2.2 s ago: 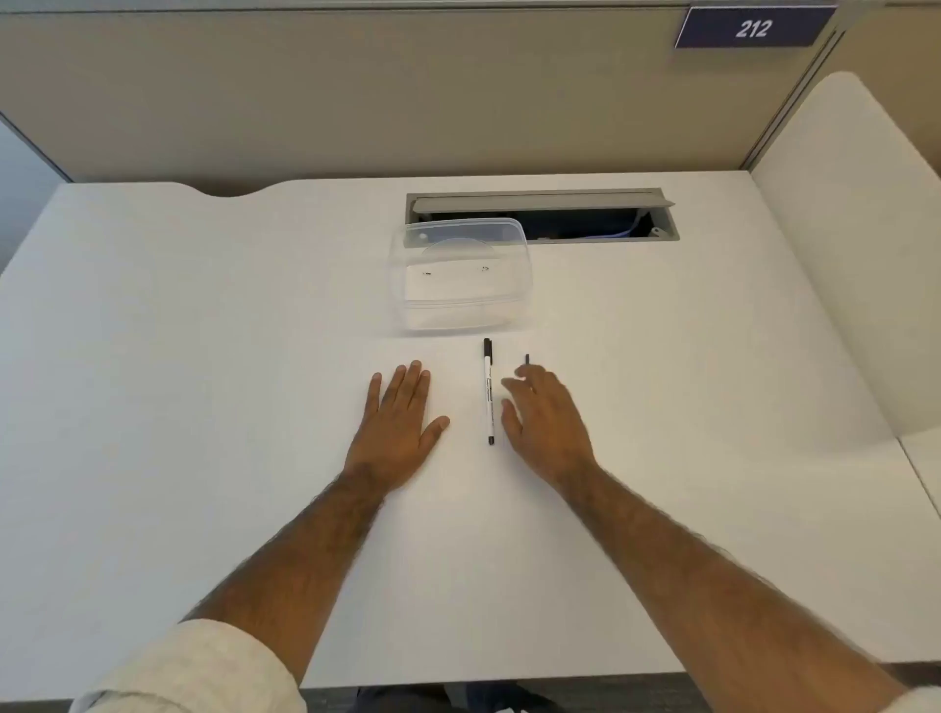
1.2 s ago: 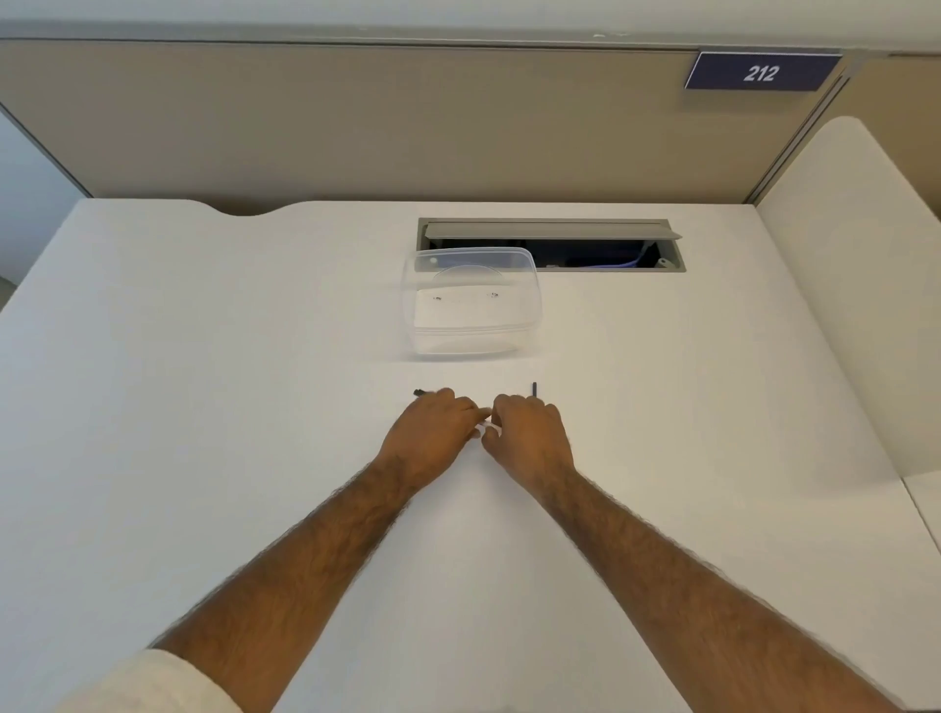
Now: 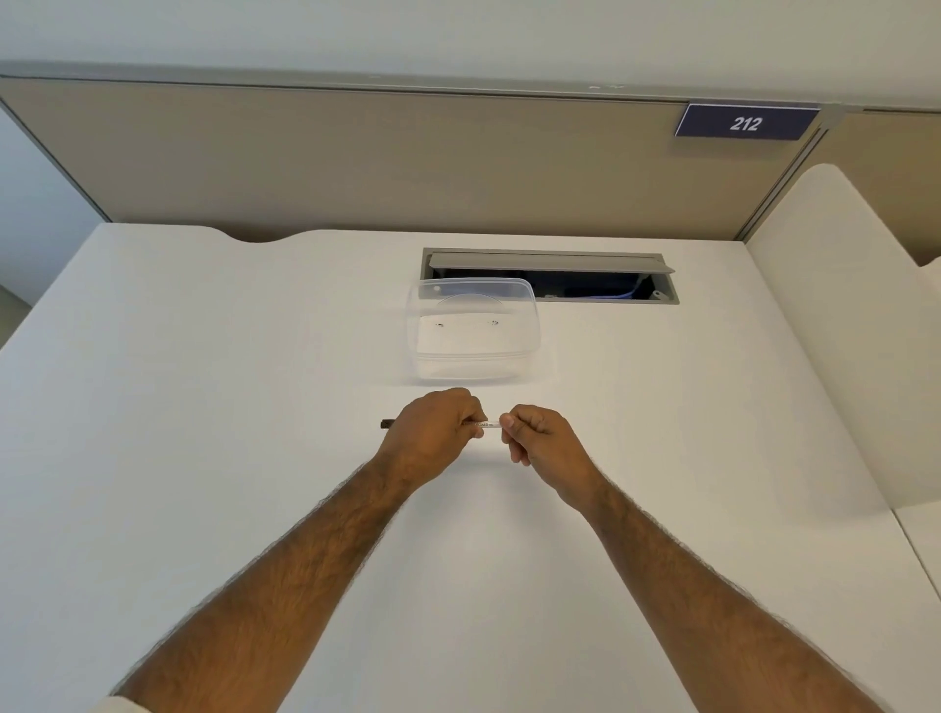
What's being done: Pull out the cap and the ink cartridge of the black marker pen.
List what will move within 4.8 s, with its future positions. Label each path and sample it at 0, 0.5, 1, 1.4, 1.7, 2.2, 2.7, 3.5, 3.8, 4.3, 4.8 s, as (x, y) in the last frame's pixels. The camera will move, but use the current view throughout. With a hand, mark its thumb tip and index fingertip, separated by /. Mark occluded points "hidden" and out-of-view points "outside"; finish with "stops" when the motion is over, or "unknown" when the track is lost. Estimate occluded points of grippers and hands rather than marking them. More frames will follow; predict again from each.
white marker pen with black cap: (484, 425) (480, 425) (478, 417) (481, 417) (475, 417) (477, 416) (474, 415) stops
left hand: (479, 424)/(480, 425) (475, 426)/(469, 437) (465, 420)/(465, 432) (470, 416)/(462, 432) (472, 416)/(462, 425) (468, 414)/(464, 421) (463, 412)/(459, 421) (457, 410)/(452, 419) (459, 409)/(454, 417) stops
right hand: (505, 417)/(509, 445) (507, 415)/(509, 441) (506, 409)/(508, 434) (506, 407)/(506, 433) (506, 408)/(507, 437) (508, 407)/(506, 432) (509, 416)/(507, 423) (497, 421)/(501, 414) stops

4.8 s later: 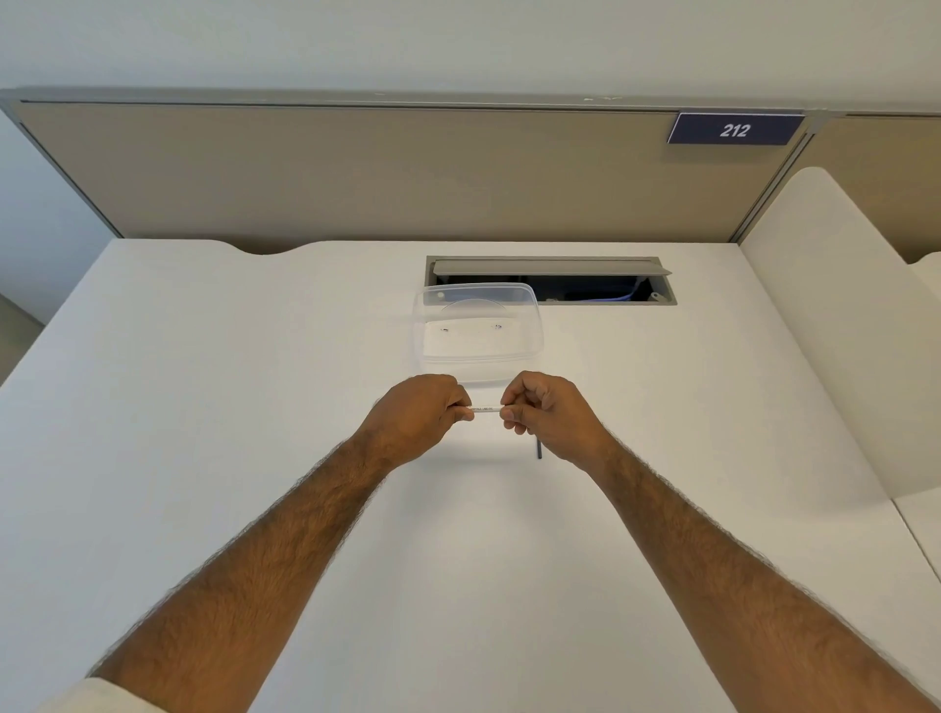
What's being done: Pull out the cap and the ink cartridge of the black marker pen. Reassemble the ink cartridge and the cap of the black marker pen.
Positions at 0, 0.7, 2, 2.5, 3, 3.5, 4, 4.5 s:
white marker pen with black cap: (476, 410) (473, 403) (462, 405) (457, 406) (448, 419) (448, 418) (454, 425) (465, 425)
short black pen end cap: hidden (510, 397) (508, 403) (505, 424) (508, 435) (510, 431) hidden hidden
left hand: (468, 404)/(464, 412) (463, 401)/(459, 409) (449, 405)/(449, 408) (448, 410)/(443, 421) (444, 423)/(438, 435) (442, 421)/(436, 431) (447, 424)/(445, 432) (460, 425)/(460, 424)
right hand: (508, 414)/(508, 412) (516, 407)/(507, 400) (526, 410)/(521, 407) (513, 439)/(513, 440) (509, 447)/(515, 452) (508, 442)/(518, 444) (489, 432)/(490, 423) (478, 427)/(475, 425)

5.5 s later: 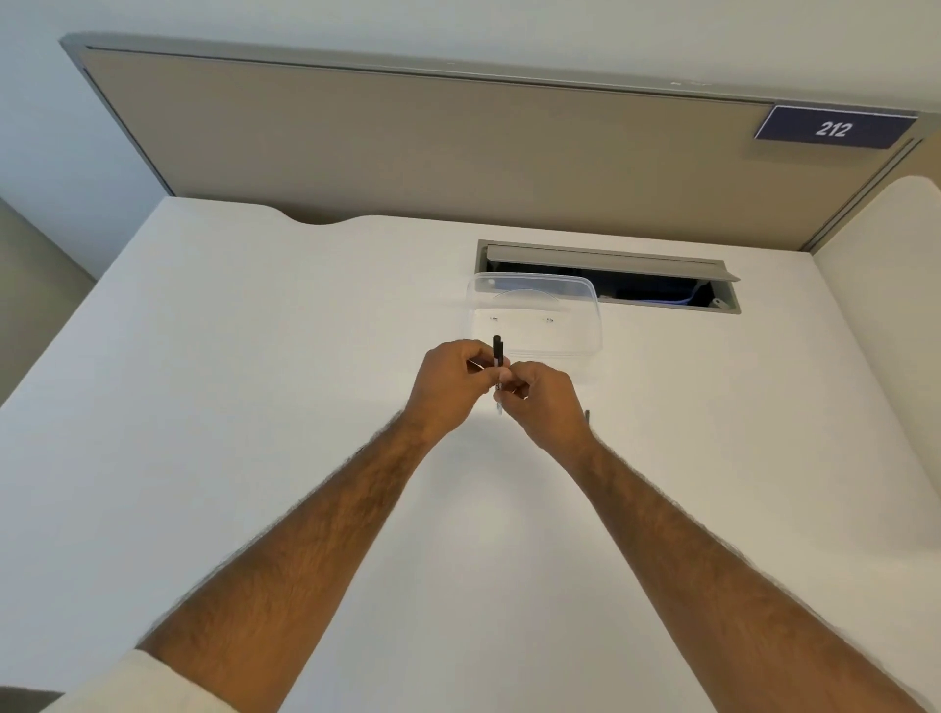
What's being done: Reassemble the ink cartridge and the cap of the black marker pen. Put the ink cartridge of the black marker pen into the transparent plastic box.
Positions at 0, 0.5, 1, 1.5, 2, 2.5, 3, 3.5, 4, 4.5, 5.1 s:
white marker pen with black cap: (498, 370) (486, 397) (496, 399) (499, 398) (482, 379) (472, 361) (461, 385) (453, 422) (465, 432) (472, 426) (474, 437)
dark ink cartridge: hidden hidden hidden hidden (497, 427) (500, 421) (518, 414) (519, 418) (520, 421) (520, 421) (520, 413)
left hand: (504, 373)/(502, 367) (489, 395)/(484, 405) (497, 399)/(495, 409) (502, 399)/(489, 408) (486, 374)/(482, 376) (471, 350)/(472, 353) (461, 377)/(459, 386) (455, 406)/(451, 415) (472, 419)/(460, 433) (439, 425)/(428, 389) (431, 435)/(417, 393)
right hand: (497, 391)/(500, 399) (487, 407)/(486, 422) (496, 411)/(492, 424) (500, 418)/(499, 427) (501, 433)/(498, 429) (500, 433)/(501, 432) (521, 425)/(525, 427) (519, 421)/(520, 424) (472, 442)/(471, 450) (477, 444)/(479, 444) (531, 416)/(531, 424)

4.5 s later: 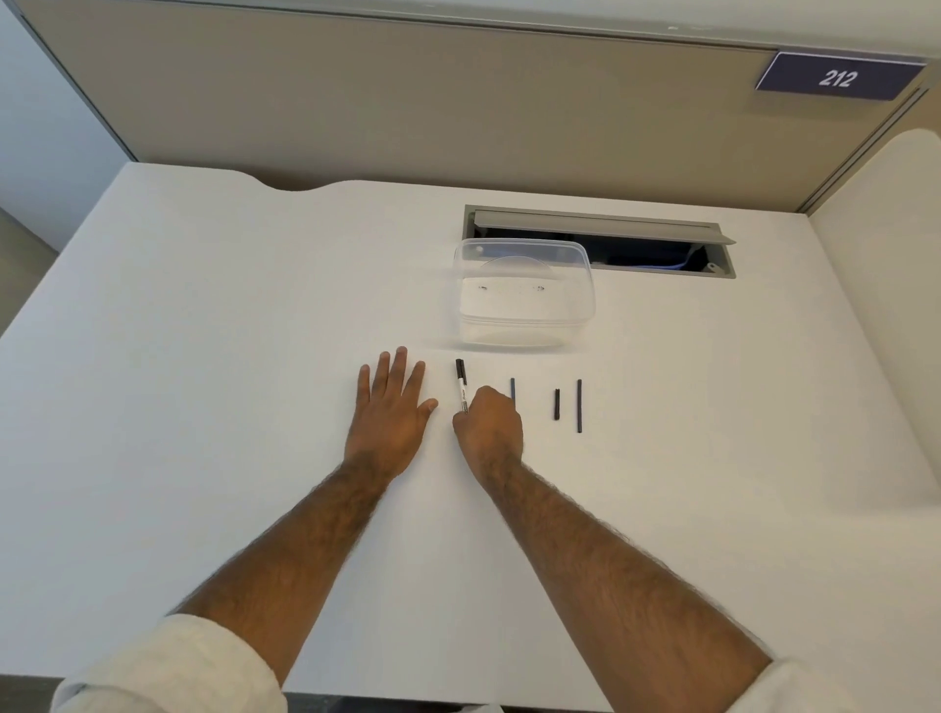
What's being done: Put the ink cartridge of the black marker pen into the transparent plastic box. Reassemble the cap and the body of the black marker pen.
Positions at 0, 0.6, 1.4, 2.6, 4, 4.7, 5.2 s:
white marker pen with black cap: (463, 398) (465, 409) (465, 409) (465, 409) (466, 391) (468, 387) (476, 372)
dark ink cartridge: (579, 406) (579, 406) (579, 406) (579, 406) hidden (575, 394) (598, 387)
dark ink cartridge: (512, 391) (512, 384) (508, 295) (512, 278) stops
left hand: (429, 399)/(416, 362) (421, 408)/(405, 366) (421, 409)/(403, 365) (422, 408)/(403, 365) (466, 385)/(468, 394) (465, 380)/(468, 387) (471, 367)/(475, 376)
right hand: (468, 416)/(471, 416) (523, 387)/(523, 395) (528, 294)/(528, 293) (478, 399)/(487, 405) (542, 385)/(551, 395) (599, 412)/(594, 406) (617, 408)/(610, 399)

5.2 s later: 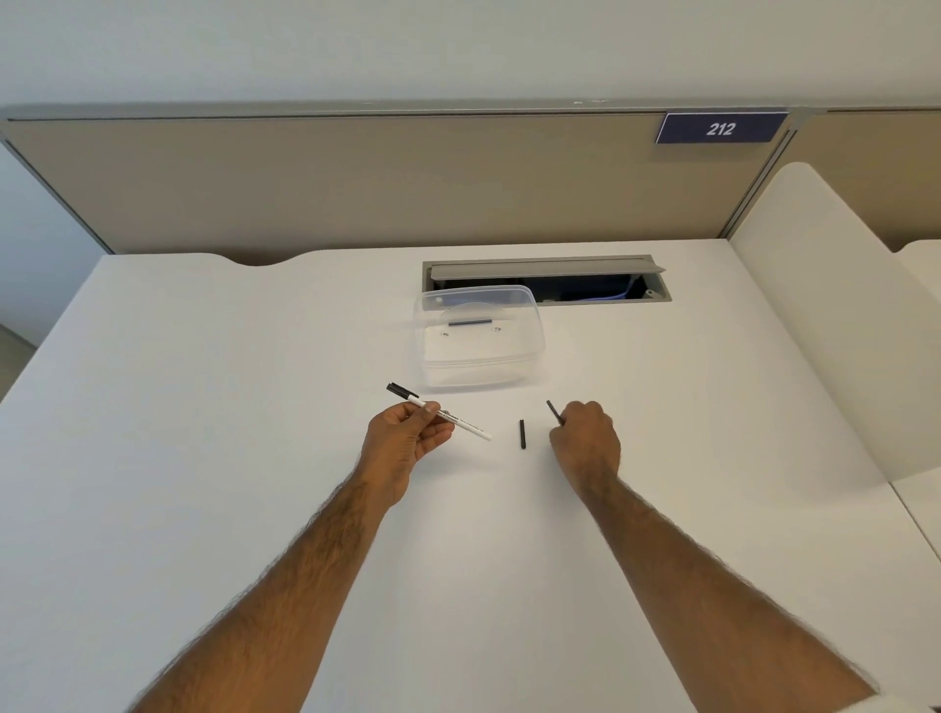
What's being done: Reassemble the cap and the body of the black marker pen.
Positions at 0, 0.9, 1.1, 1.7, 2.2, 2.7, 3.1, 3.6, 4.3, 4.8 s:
white marker pen with black cap: (440, 412) (440, 384) (438, 384) (435, 384) (446, 384) (458, 394) (473, 398) (463, 403) (455, 401) (462, 395)
short black pen end cap: (522, 434) (522, 434) (522, 434) (522, 434) (522, 434) (522, 434) (522, 434) (522, 434) (520, 428) (518, 379)
dark ink cartridge: (556, 413) (526, 390) (526, 389) (521, 390) (514, 393) (522, 383) hidden hidden hidden hidden
left hand: (433, 407)/(439, 415) (428, 379)/(434, 383) (426, 379)/(431, 384) (425, 382)/(429, 384) (431, 383)/(437, 385) (460, 397)/(456, 382) (464, 401)/(464, 406) (459, 412)/(464, 411) (450, 410)/(455, 410) (453, 403)/(457, 403)
right hand: (575, 430)/(568, 423) (519, 389)/(520, 386) (520, 389)/(519, 386) (513, 390)/(511, 385) (497, 395)/(493, 385) (501, 388)/(498, 382) (494, 384)/(495, 379) (543, 421)/(540, 420) (539, 439)/(532, 436) (532, 381)/(529, 380)

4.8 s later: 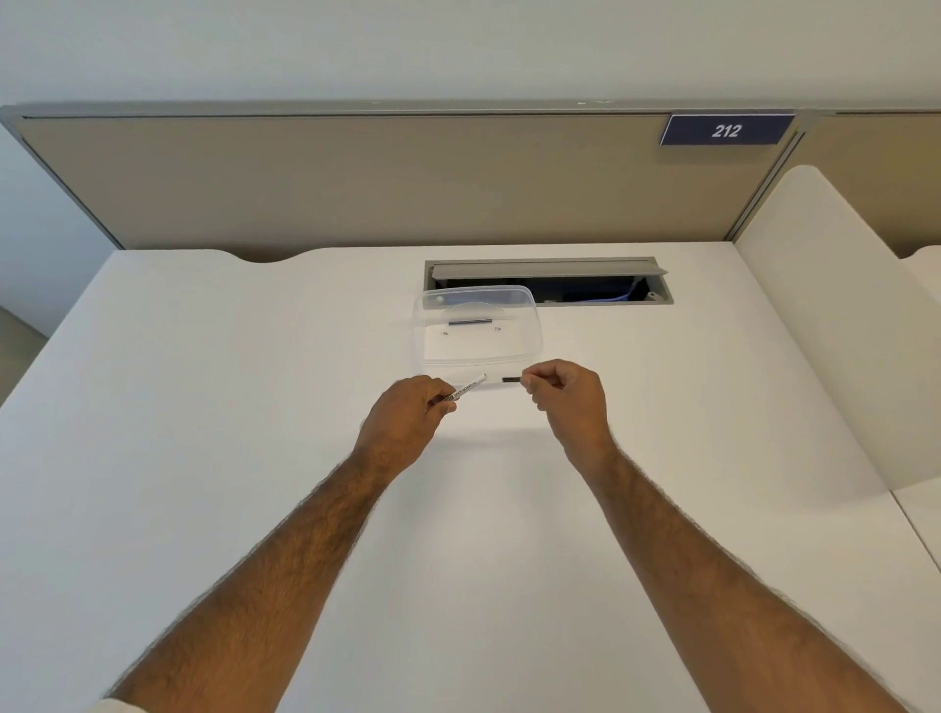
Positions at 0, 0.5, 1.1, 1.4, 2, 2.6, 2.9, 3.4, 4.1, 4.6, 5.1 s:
white marker pen with black cap: (457, 394) (462, 392) (464, 395) (468, 393) (480, 390) (489, 391) (490, 391) (485, 392) (489, 397) (485, 399) (485, 408)
left hand: (448, 401)/(452, 402) (452, 400)/(457, 402) (452, 402)/(460, 406) (456, 399)/(463, 404) (467, 395)/(473, 400) (474, 394)/(481, 393) (475, 394)/(477, 399) (476, 403)/(470, 411) (479, 406)/(478, 409) (474, 409)/(474, 408) (470, 402)/(472, 406)
right hand: (526, 381)/(523, 381) (525, 375)/(518, 370) (520, 385)/(511, 378) (521, 390)/(511, 382) (527, 383)/(518, 384) (528, 381)/(528, 399) (527, 377)/(528, 400) (528, 378)/(529, 405) (530, 380)/(532, 409) (528, 381)/(530, 410) (532, 405)/(525, 434)

